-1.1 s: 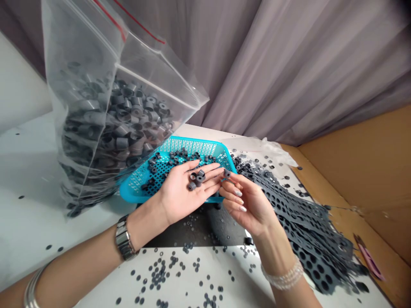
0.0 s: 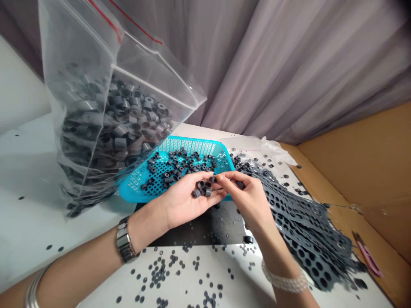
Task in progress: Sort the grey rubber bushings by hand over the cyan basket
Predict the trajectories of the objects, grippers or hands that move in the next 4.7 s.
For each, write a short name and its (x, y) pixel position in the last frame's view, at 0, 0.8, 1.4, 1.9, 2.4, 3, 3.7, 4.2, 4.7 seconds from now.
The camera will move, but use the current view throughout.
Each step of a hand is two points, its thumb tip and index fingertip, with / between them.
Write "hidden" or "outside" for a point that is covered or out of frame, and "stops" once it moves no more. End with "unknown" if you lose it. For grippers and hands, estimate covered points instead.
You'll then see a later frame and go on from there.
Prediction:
handful of grey rubber bushings: (202, 189) (200, 191) (201, 191) (199, 187) (197, 184) (198, 183) (194, 178) (194, 180) (197, 188)
grey rubber bushing: (213, 180) (219, 177) (220, 175) (235, 168) (239, 176) hidden hidden hidden hidden
left hand: (213, 176)/(220, 173) (214, 176)/(221, 167) (213, 176)/(219, 165) (214, 171)/(221, 161) (207, 166)/(218, 164) (207, 167)/(217, 163) (202, 159)/(214, 148) (206, 166)/(216, 156) (214, 174)/(220, 163)
right hand: (219, 176)/(216, 181) (227, 177)/(222, 173) (223, 178)/(219, 172) (241, 171)/(229, 164) (243, 165)/(240, 168) (216, 181)/(215, 176) (229, 171)/(220, 169) (214, 182)/(213, 177) (219, 181)/(216, 171)

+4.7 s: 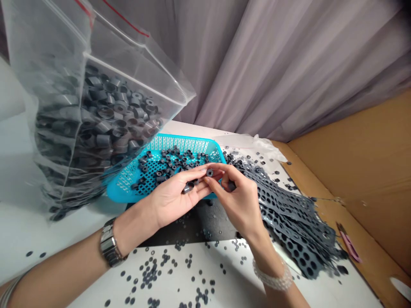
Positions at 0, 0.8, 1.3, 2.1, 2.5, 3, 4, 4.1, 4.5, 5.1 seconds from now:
grey rubber bushing: hidden hidden (207, 175) (212, 171) (215, 170) (227, 165) hidden hidden hidden hidden
grey rubber bushing: hidden hidden hidden hidden hidden hidden (197, 179) (197, 180) (210, 172) hidden
left hand: (206, 172)/(212, 161) (194, 164)/(210, 164) (201, 175)/(208, 166) (205, 174)/(208, 166) (207, 173)/(211, 164) (193, 162)/(205, 157) (193, 165)/(208, 163) (194, 165)/(209, 163) (191, 162)/(206, 162) (191, 162)/(208, 159)
right hand: (211, 178)/(208, 168) (205, 183)/(200, 174) (212, 172)/(209, 177) (214, 174)/(214, 168) (221, 168)/(216, 172) (233, 162)/(224, 165) (199, 184)/(197, 175) (198, 185)/(196, 178) (215, 171)/(221, 183) (218, 168)/(213, 179)

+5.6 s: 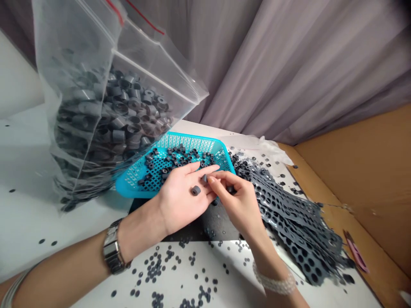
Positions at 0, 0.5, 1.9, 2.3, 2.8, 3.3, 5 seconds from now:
handful of grey rubber bushings: (195, 190) (193, 189) (190, 185) (202, 192) (219, 201) (252, 130) hidden
grey rubber bushing: (204, 180) (221, 171) hidden hidden hidden hidden hidden
left hand: (201, 163)/(219, 164) (201, 164)/(219, 168) (186, 160)/(205, 159) (186, 157)/(206, 159) (186, 156)/(206, 156) (181, 151)/(197, 151) unknown
right hand: (211, 179)/(207, 182) (224, 171)/(219, 173) (195, 192)/(185, 182) (202, 182)/(192, 183) (210, 176)/(211, 188) (254, 110)/(250, 112) (132, 118)/(126, 116)

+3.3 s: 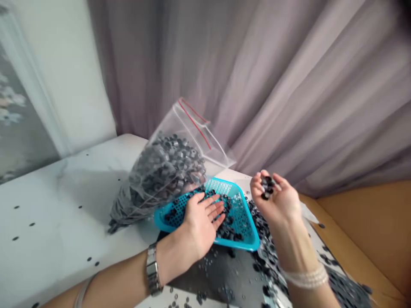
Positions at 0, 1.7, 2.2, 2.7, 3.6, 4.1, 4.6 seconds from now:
heap of grey rubber bushings: hidden hidden hidden hidden (214, 219) (224, 200) (203, 207)
grey rubber bushing: hidden (158, 162) (210, 110) hidden hidden hidden hidden
right hand: (268, 171)/(265, 172) (167, 157)/(162, 155) (209, 113)/(210, 112) (243, 145)/(237, 137) (221, 234)/(212, 206) (231, 202)/(225, 199) (231, 215)/(227, 212)

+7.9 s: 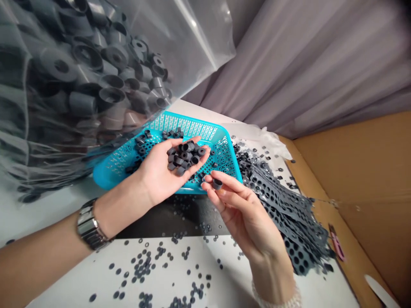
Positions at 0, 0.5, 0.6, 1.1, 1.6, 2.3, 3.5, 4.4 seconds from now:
grey rubber bushing: (217, 184) (219, 181) (238, 182) hidden hidden hidden hidden hidden
grey rubber bushing: hidden hidden hidden (203, 155) (217, 148) (218, 143) hidden hidden
right hand: (220, 190)/(215, 174) (229, 187)/(221, 165) (240, 166)/(229, 157) (208, 159)/(204, 152) (220, 148)/(219, 152) (224, 143)/(223, 151) (214, 154)/(210, 152) (232, 144)/(225, 149)

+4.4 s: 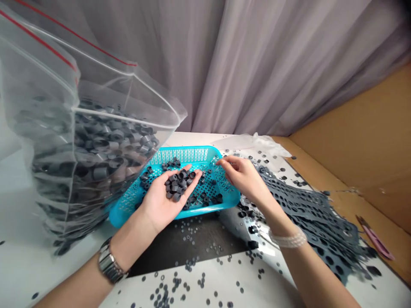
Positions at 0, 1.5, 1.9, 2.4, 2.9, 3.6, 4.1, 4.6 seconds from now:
grey rubber bushing: hidden hidden (200, 175) (217, 168) hidden hidden hidden hidden
grey rubber bushing: hidden hidden hidden hidden hidden (202, 176) (205, 169) (228, 172)
left hand: (178, 171)/(185, 164) (181, 171)/(189, 164) (183, 172)/(190, 164) (183, 173)/(191, 165) (187, 175)/(198, 168) (187, 174)/(195, 166) (182, 172)/(191, 165) (181, 173)/(193, 166)
right hand: (219, 162)/(215, 167) (222, 157)/(219, 170) (205, 174)/(203, 176) (220, 173)/(225, 173) (210, 167)/(205, 170) (208, 175)/(204, 179) (213, 170)/(218, 173) (228, 170)/(230, 171)

